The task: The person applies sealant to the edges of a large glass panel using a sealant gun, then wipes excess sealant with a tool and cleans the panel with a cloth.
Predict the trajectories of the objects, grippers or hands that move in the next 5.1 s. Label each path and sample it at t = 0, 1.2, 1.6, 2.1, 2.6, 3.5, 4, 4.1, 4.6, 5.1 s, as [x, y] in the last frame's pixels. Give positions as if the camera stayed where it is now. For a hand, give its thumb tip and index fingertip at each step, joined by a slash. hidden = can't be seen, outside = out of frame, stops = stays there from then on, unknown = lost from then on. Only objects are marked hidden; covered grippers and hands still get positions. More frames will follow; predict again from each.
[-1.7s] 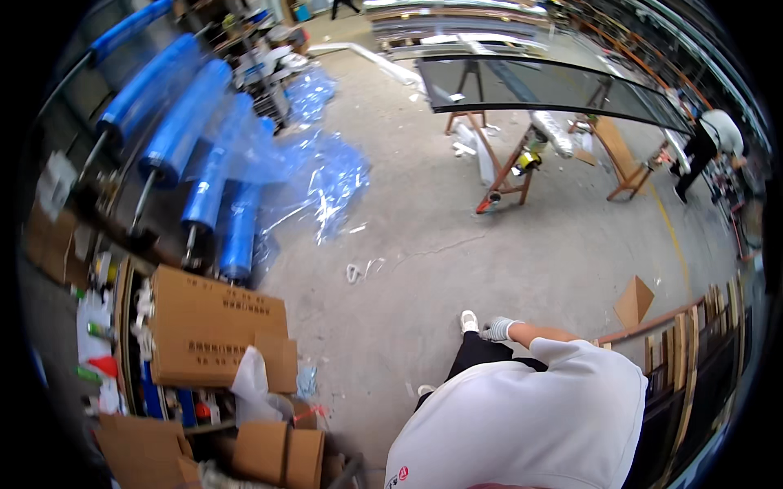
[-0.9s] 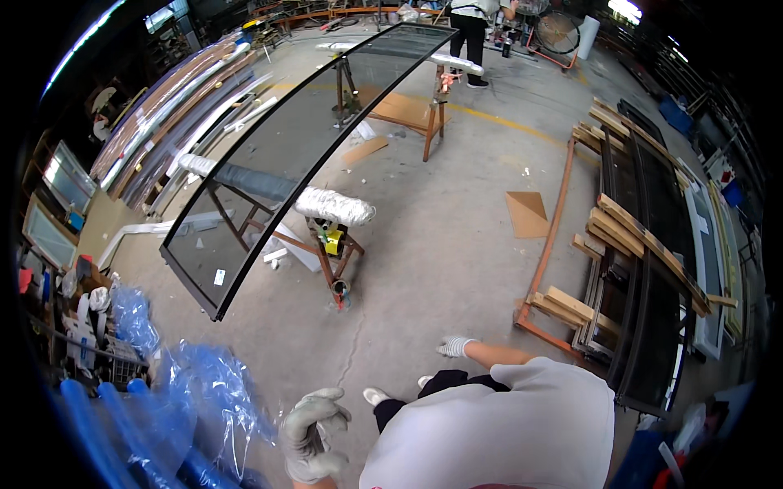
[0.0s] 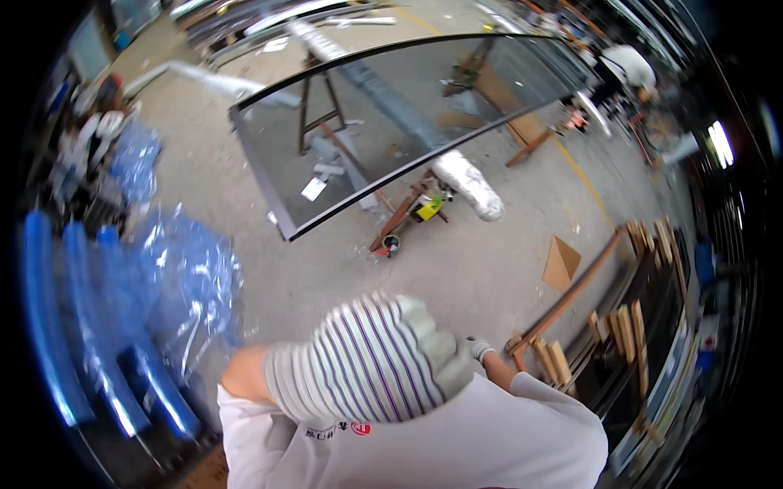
metal scraper blade with green strap: hidden hidden hidden hidden [428, 203] [315, 160] [311, 177] [322, 168] [322, 166] [317, 176]
left hand: outside/[423, 451] [517, 181]/[470, 131] [357, 353]/[339, 358] [321, 373]/[306, 368] [354, 268]/[340, 260] [325, 211]/[315, 205] [308, 203]/[318, 211] [305, 198]/[319, 208] [286, 217]/[297, 221] [306, 208]/[302, 203]
right hand: [460, 339]/[461, 345] [443, 260]/[444, 264] [381, 243]/[382, 243] [417, 234]/[419, 235] [449, 203]/[437, 210] [336, 179]/[335, 179] [338, 203]/[334, 195] [345, 185]/[345, 183] [341, 178]/[339, 177] [333, 190]/[330, 189]

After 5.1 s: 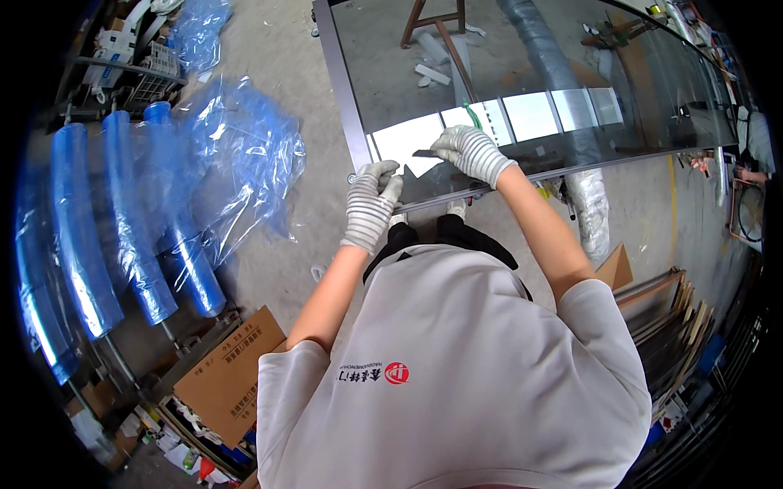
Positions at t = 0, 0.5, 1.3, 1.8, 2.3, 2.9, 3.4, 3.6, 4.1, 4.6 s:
metal scraper blade with green strap: [429, 153] [475, 156] [487, 141] [491, 142] [483, 139] [491, 147] stops
white label sticker: [421, 164] [421, 164] [422, 166] [422, 168] [418, 186] [411, 211] [433, 192] [443, 208] [442, 230] [453, 218]
left hand: [401, 179]/[397, 166] [421, 151]/[418, 154] [422, 159]/[427, 154] [415, 206]/[421, 207] [416, 152]/[418, 147] [398, 200]/[399, 200] [404, 192]/[402, 183] [427, 204]/[437, 205] [423, 202]/[431, 197] [439, 206]/[439, 200]
right hand: [442, 153]/[437, 148] [487, 163]/[487, 158] [481, 151]/[494, 134] [484, 151]/[495, 137] [478, 149]/[484, 137] [457, 161]/[469, 145] [435, 186]/[437, 180] [444, 198]/[445, 185] [441, 227]/[443, 216] [441, 208]/[444, 201]

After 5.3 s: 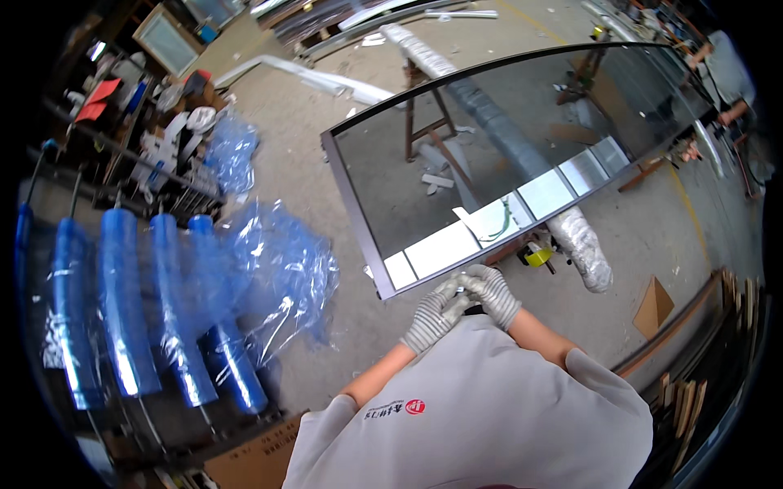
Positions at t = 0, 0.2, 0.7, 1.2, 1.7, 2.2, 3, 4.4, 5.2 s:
metal scraper blade with green strap: [467, 220] [467, 220] [467, 220] [454, 229] [472, 233] [529, 289] [675, 309] [678, 117] [662, 113]
white label sticker: [461, 289] [477, 280] [614, 200] hidden hidden hidden hidden hidden hidden
left hand: [464, 303]/[462, 283] [463, 298]/[461, 274] [427, 307]/[428, 298] [406, 325]/[404, 310] [425, 298]/[435, 268] [463, 272]/[480, 244] [572, 190]/[579, 166] [639, 135]/[631, 121] [631, 127]/[629, 125]
right hand: [461, 278]/[458, 280] [481, 274]/[479, 274] [615, 202]/[621, 190] [464, 232]/[463, 223] [478, 241]/[477, 238] [523, 292]/[522, 295] [669, 313]/[661, 314] [676, 123]/[676, 127] [662, 119]/[661, 122]

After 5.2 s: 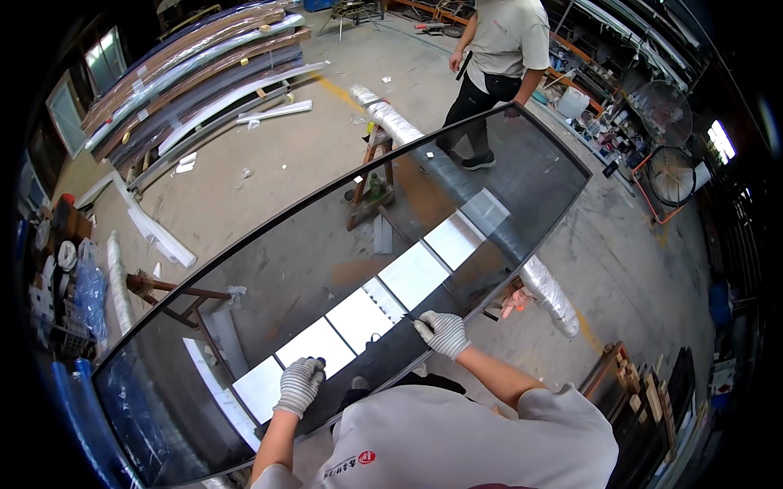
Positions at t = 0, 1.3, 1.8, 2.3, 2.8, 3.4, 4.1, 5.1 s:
metal scraper blade with green strap: [414, 319] [414, 334] [423, 336] [347, 243] [273, 230] [302, 213] [296, 229] [277, 239]
left hand: [320, 375]/[319, 369] [293, 373]/[282, 341] [293, 353]/[289, 329] [282, 346]/[273, 325] [286, 345]/[278, 324] [286, 346]/[278, 325] [266, 365]/[262, 341] [251, 368]/[244, 344]
right hand: [418, 323]/[423, 323] [413, 339]/[424, 341] [422, 342]/[429, 341] [359, 246]/[355, 241] [277, 235]/[276, 227] [300, 212]/[307, 207] [296, 235]/[302, 226] [279, 246]/[287, 236]

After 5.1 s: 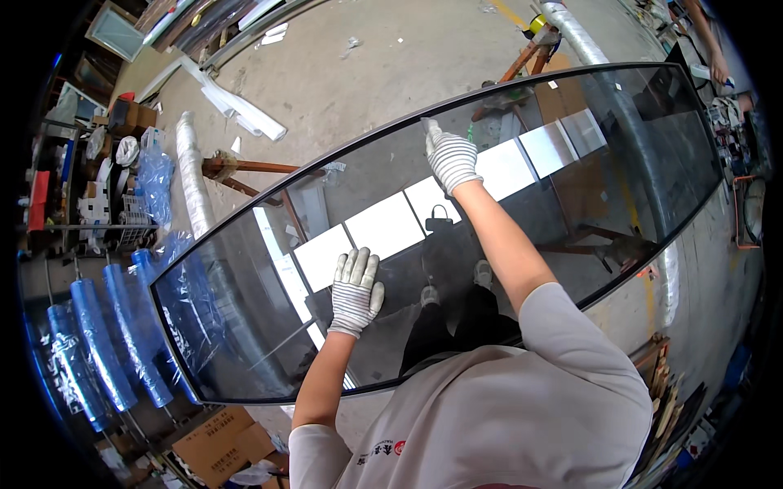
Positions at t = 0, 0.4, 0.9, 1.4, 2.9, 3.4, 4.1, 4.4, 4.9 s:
metal scraper blade with green strap: [429, 126] [444, 118] [426, 125] [432, 122] [434, 126] [441, 118] [442, 109] [437, 95] [475, 102]
right hand: [433, 136]/[442, 124] [450, 130]/[452, 117] [427, 136]/[431, 125] [435, 130]/[441, 122] [432, 130]/[438, 125] [442, 127]/[449, 116] [442, 116]/[434, 119] [443, 98]/[435, 107] [477, 109]/[473, 113]

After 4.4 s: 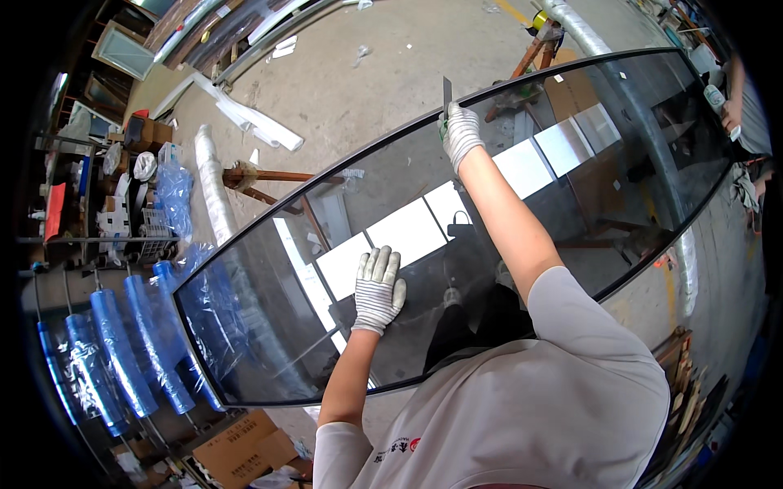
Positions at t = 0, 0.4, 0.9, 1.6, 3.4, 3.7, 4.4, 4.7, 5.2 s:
metal scraper blade with green strap: [448, 97] [485, 101] [439, 134] [455, 120] [454, 114] [461, 115] [442, 125] [423, 130] [439, 126]
right hand: [454, 99]/[447, 108] [488, 108]/[484, 112] [449, 140]/[448, 127] [456, 133]/[460, 122] [448, 118]/[449, 122] [455, 121]/[451, 125] [442, 128]/[443, 125] [428, 132]/[428, 132] [447, 133]/[448, 120]

